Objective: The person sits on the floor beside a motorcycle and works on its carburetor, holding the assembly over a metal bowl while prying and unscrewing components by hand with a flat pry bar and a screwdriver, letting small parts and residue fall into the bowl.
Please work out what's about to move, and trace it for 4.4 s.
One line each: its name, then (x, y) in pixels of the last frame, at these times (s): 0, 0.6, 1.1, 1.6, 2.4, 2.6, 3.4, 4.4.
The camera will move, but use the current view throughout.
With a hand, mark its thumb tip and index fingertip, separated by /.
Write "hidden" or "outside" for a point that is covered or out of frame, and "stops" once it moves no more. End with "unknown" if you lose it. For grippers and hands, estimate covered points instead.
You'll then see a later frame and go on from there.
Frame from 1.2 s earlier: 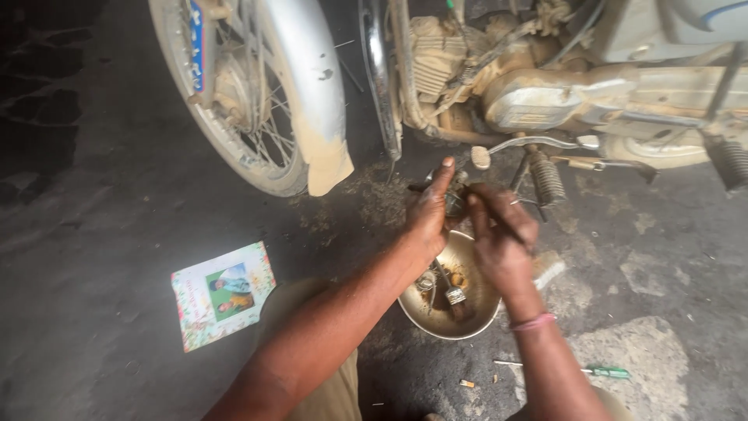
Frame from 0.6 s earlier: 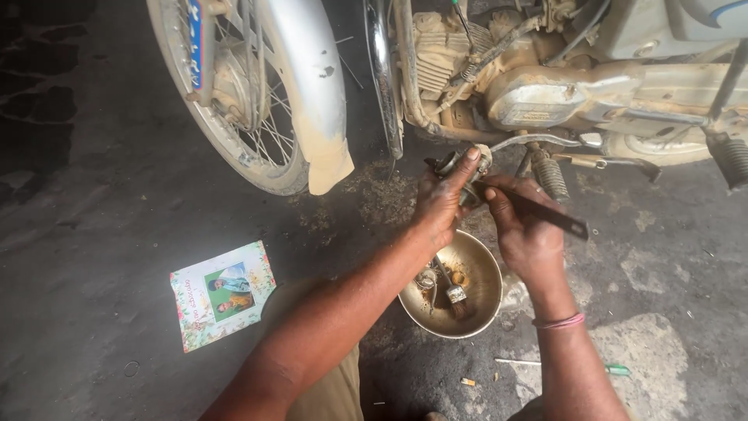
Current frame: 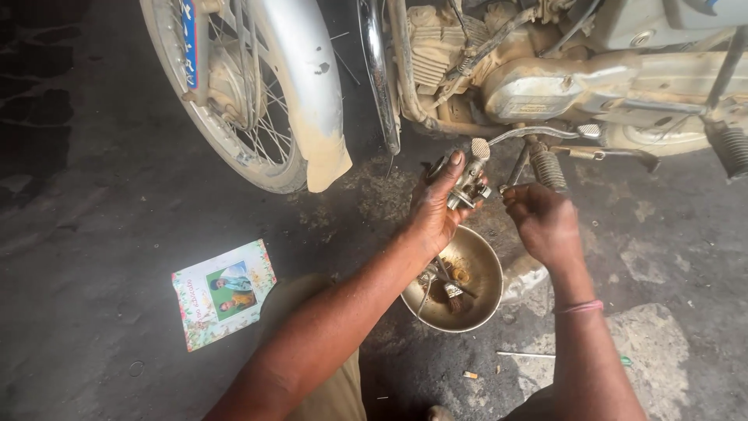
metal carburetor body: (464, 184) (447, 188) (450, 185) (449, 189) (448, 190) (462, 181) (453, 181) (453, 171)
flat dark pry bar: (470, 240) (453, 250) (456, 243) (464, 264) stops
long green-handled screwdriver: (549, 357) (549, 357) (549, 357) (549, 357) (656, 296) hidden (497, 294) (586, 287)
left hand: (457, 156)/(465, 162) (447, 166)/(450, 169) (453, 165)/(455, 168) (448, 166)/(453, 172) (448, 170)/(448, 173) (464, 161)/(468, 164) (470, 162)/(466, 162) (453, 150)/(460, 156)
right hand: (511, 200)/(506, 194) (447, 272)/(455, 269) (450, 269)/(447, 269) (590, 284)/(583, 281) (614, 315)/(604, 314) (704, 255)/(703, 272) (464, 262)/(463, 237) (519, 240)/(497, 216)

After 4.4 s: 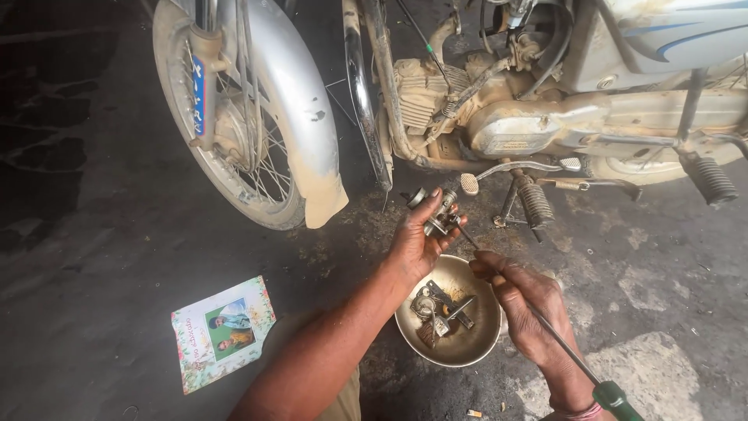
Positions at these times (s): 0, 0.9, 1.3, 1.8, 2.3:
metal carburetor body: (438, 213) (459, 231) (456, 223) stops
long green-handled screwdriver: (549, 330) (618, 346) (568, 353) (513, 362) (520, 351)
left hand: (436, 193)/(444, 198) (464, 230)/(462, 229) (463, 214)/(465, 212) (472, 223)/(463, 208) (467, 219)/(467, 211)
right hand: (499, 281)/(479, 256) (510, 272)/(489, 274) (494, 277)/(480, 265) (479, 283)/(472, 272) (494, 277)/(478, 270)

